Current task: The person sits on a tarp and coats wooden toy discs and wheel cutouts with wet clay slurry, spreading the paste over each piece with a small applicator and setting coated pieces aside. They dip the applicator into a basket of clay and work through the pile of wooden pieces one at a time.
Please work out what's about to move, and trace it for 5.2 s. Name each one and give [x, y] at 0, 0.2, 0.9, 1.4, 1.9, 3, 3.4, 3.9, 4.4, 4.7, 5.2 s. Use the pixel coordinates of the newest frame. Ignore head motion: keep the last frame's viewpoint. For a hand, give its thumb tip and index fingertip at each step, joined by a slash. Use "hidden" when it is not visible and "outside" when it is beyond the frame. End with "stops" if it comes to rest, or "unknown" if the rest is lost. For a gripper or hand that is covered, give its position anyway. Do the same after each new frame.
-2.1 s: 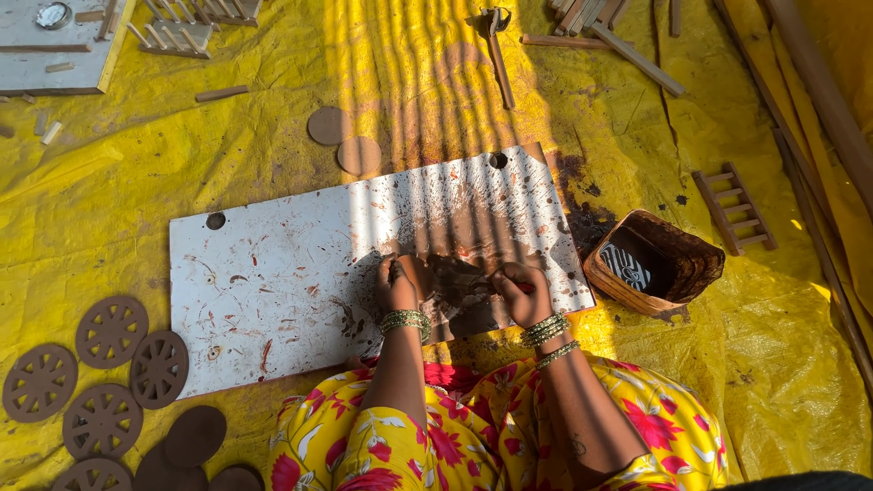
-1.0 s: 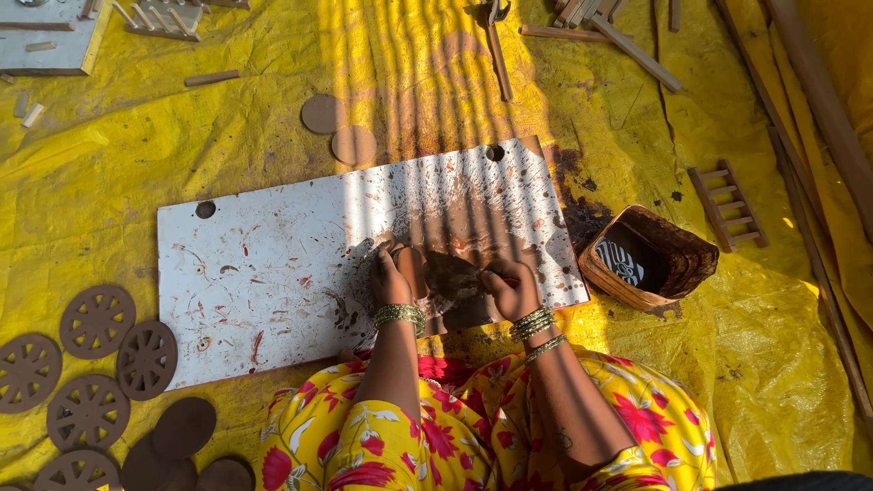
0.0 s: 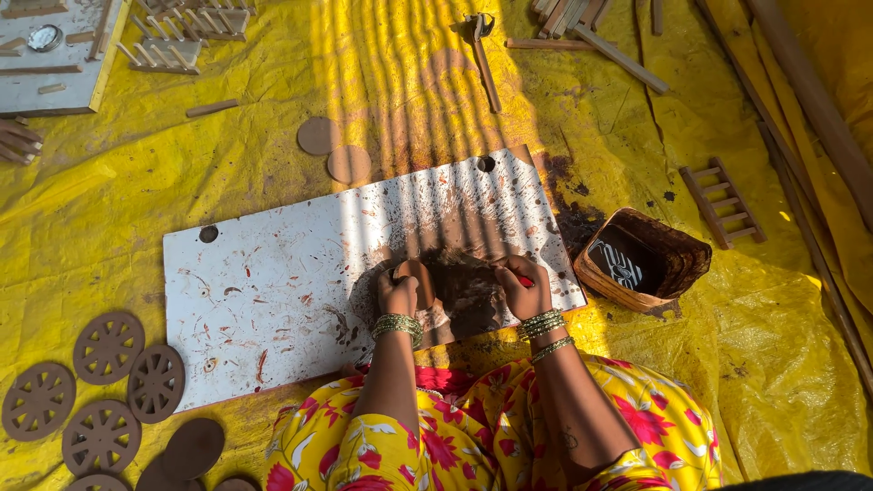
small wooden disc: [416, 281] [418, 271] [424, 264] [423, 267] [421, 265] [429, 262] [427, 259] [427, 257] [431, 261] [427, 268] [437, 260]
left hand: [413, 273]/[388, 264] [422, 272]/[405, 258] [429, 274]/[423, 252] [428, 275]/[420, 255] [427, 271]/[424, 260] [426, 270]/[416, 255] [427, 270]/[421, 250] [436, 257]/[429, 247] [435, 265]/[428, 255] [430, 272]/[425, 262] [434, 269]/[430, 255]
right hand: [498, 270]/[495, 275] [491, 272]/[486, 276] [493, 264]/[490, 268] [494, 269]/[492, 275] [489, 270]/[488, 274] [500, 261]/[498, 266] [498, 253]/[492, 256] [493, 255]/[489, 254] [501, 255]/[498, 260] [490, 270]/[486, 275] [502, 258]/[501, 266]

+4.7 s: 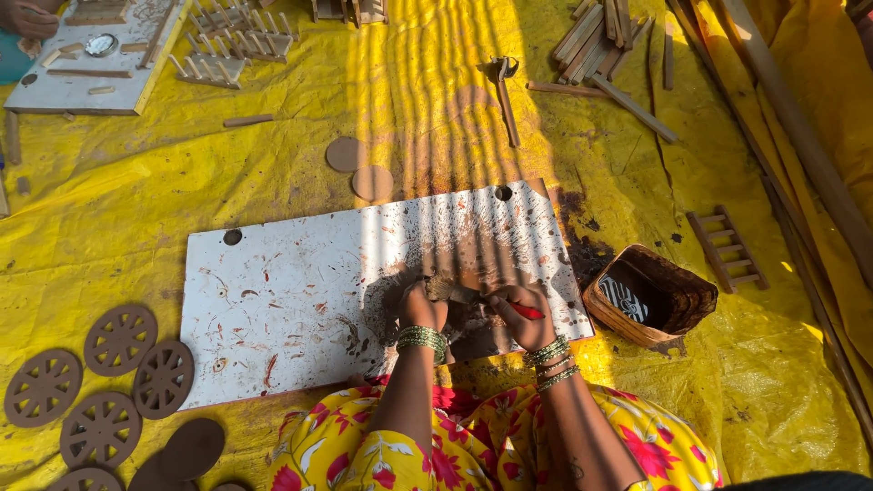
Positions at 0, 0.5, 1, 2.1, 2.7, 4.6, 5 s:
red-handled paintbrush: [484, 297] [504, 287] [488, 296] [513, 287] [525, 294] outside [583, 379]
small wooden disc: [434, 292] [444, 284] [433, 288] [452, 285] [436, 273] [460, 266] [455, 271]
left hand: [436, 296]/[432, 286] [441, 294]/[438, 280] [444, 291]/[439, 280] [451, 276]/[457, 272] [446, 270]/[439, 252] [463, 267]/[455, 249] [457, 269]/[453, 253]
right hand: [497, 298]/[493, 302] [509, 287]/[508, 295] [509, 290]/[504, 294] [513, 290]/[510, 284] [532, 293]/[525, 288] outside [609, 448]/[606, 430]

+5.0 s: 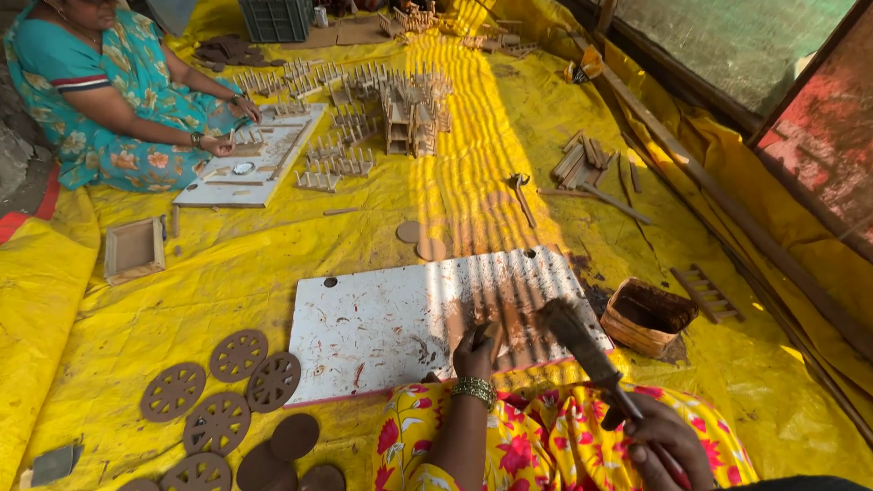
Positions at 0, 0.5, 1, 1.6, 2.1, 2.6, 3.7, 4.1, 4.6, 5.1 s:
red-handled paintbrush: [608, 385] [578, 378] [551, 357] [518, 375] [524, 375] [534, 369] [520, 376] [539, 374] [531, 374] [521, 381]
small wooden disc: [488, 337] [474, 320] [484, 347] [471, 349] [469, 352] [472, 367] [465, 375] [476, 373] [471, 373] [463, 375]
left hand: [490, 335]/[485, 322] [471, 315]/[467, 306] [482, 349]/[482, 338] [473, 350]/[469, 343] [472, 356]/[463, 351] [478, 378]/[471, 371] [466, 384]/[465, 372] [468, 385]/[469, 376] [468, 385]/[469, 378] [461, 389]/[458, 372]
right hand: [640, 442]/[635, 427] [603, 412]/[597, 406] [566, 359]/[552, 359] [525, 384]/[524, 383] [535, 374]/[534, 373] [552, 372]/[547, 378] [545, 373]/[539, 379] [552, 372]/[544, 379] [552, 372]/[545, 378] [538, 377]/[532, 385]

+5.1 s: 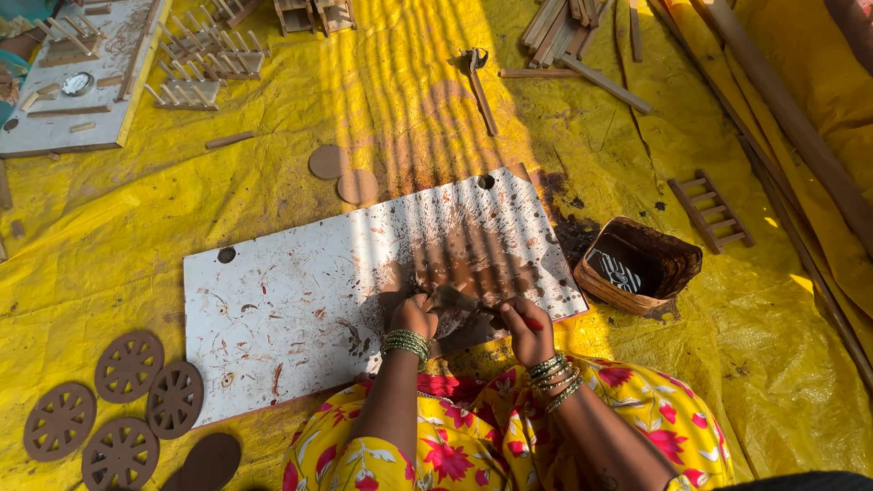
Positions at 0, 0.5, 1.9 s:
red-handled paintbrush: [488, 310] [493, 301] [503, 292]
left hand: [427, 315]/[423, 296] [430, 312]/[427, 296] [442, 304]/[437, 291]

